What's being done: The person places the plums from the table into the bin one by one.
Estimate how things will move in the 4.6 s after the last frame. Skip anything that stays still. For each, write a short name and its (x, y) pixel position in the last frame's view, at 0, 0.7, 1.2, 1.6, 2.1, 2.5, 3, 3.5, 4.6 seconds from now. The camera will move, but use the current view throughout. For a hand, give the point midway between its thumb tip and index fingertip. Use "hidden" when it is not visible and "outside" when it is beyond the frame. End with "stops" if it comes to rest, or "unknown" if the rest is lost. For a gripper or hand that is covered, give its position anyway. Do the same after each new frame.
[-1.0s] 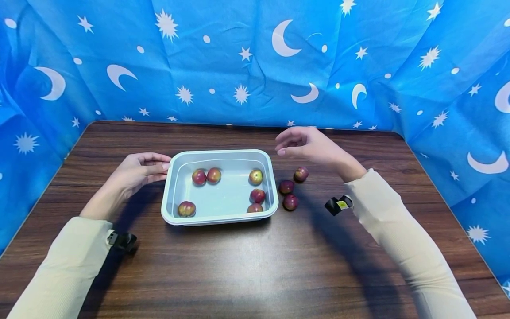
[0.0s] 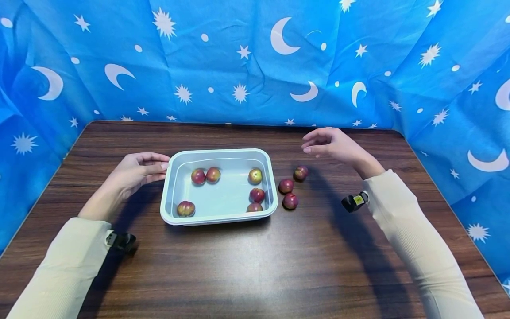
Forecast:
right hand: (302, 145) (304, 159) (301, 165) (301, 167) (300, 168) (300, 168) (300, 167) (301, 167) (303, 163)

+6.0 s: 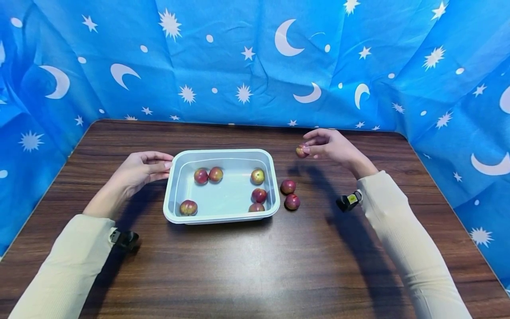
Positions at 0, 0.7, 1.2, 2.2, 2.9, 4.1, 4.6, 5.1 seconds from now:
red-yellow plum: (303, 151) (294, 143) (285, 137) (254, 159) (205, 212) stops
right hand: (302, 143) (294, 134) (283, 129) (250, 151) (254, 151) (280, 148) (292, 155) (294, 168)

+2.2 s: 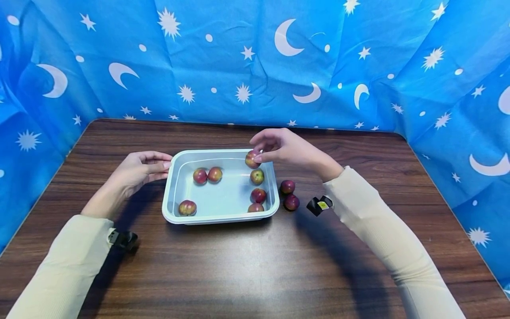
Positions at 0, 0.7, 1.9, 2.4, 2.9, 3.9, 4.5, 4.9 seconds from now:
red-yellow plum: (253, 159) (204, 212) stops
right hand: (250, 152) (253, 151) (279, 148) (291, 155) (293, 168) (287, 180) stops

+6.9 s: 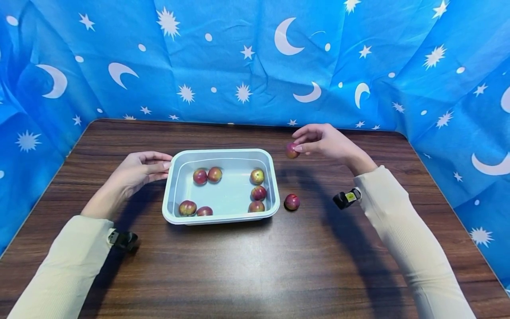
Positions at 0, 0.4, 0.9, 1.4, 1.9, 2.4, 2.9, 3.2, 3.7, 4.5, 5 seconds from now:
dark red plum: (293, 150) (289, 148) (281, 146) (272, 146) (257, 149) (245, 159) (199, 200) stops
right hand: (292, 142) (288, 140) (281, 137) (272, 136) (256, 139) (243, 150) (244, 155) (248, 154) (260, 150) (281, 149) (291, 153)

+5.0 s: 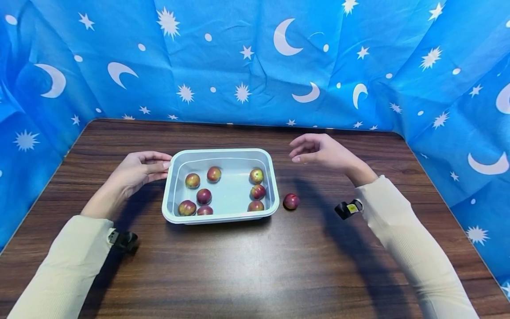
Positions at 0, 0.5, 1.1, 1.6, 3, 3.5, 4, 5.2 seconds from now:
dark red plum: (291, 201) (291, 201) (291, 201) (291, 202) (291, 199) (293, 196) (297, 185) (292, 159)
right hand: (290, 152) (293, 168) (291, 184) (291, 190) (292, 191) (293, 187) (297, 177) (292, 150)

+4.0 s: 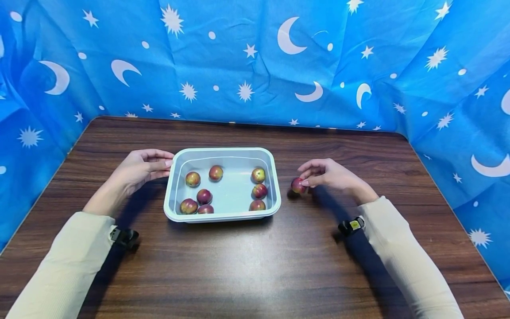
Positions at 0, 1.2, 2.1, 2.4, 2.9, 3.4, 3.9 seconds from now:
dark red plum: (300, 185) (295, 159) (280, 149) (271, 148) (256, 154) (248, 164) (230, 173)
right hand: (299, 177) (295, 150) (278, 139) (269, 137) (254, 144) (247, 151) (254, 151)

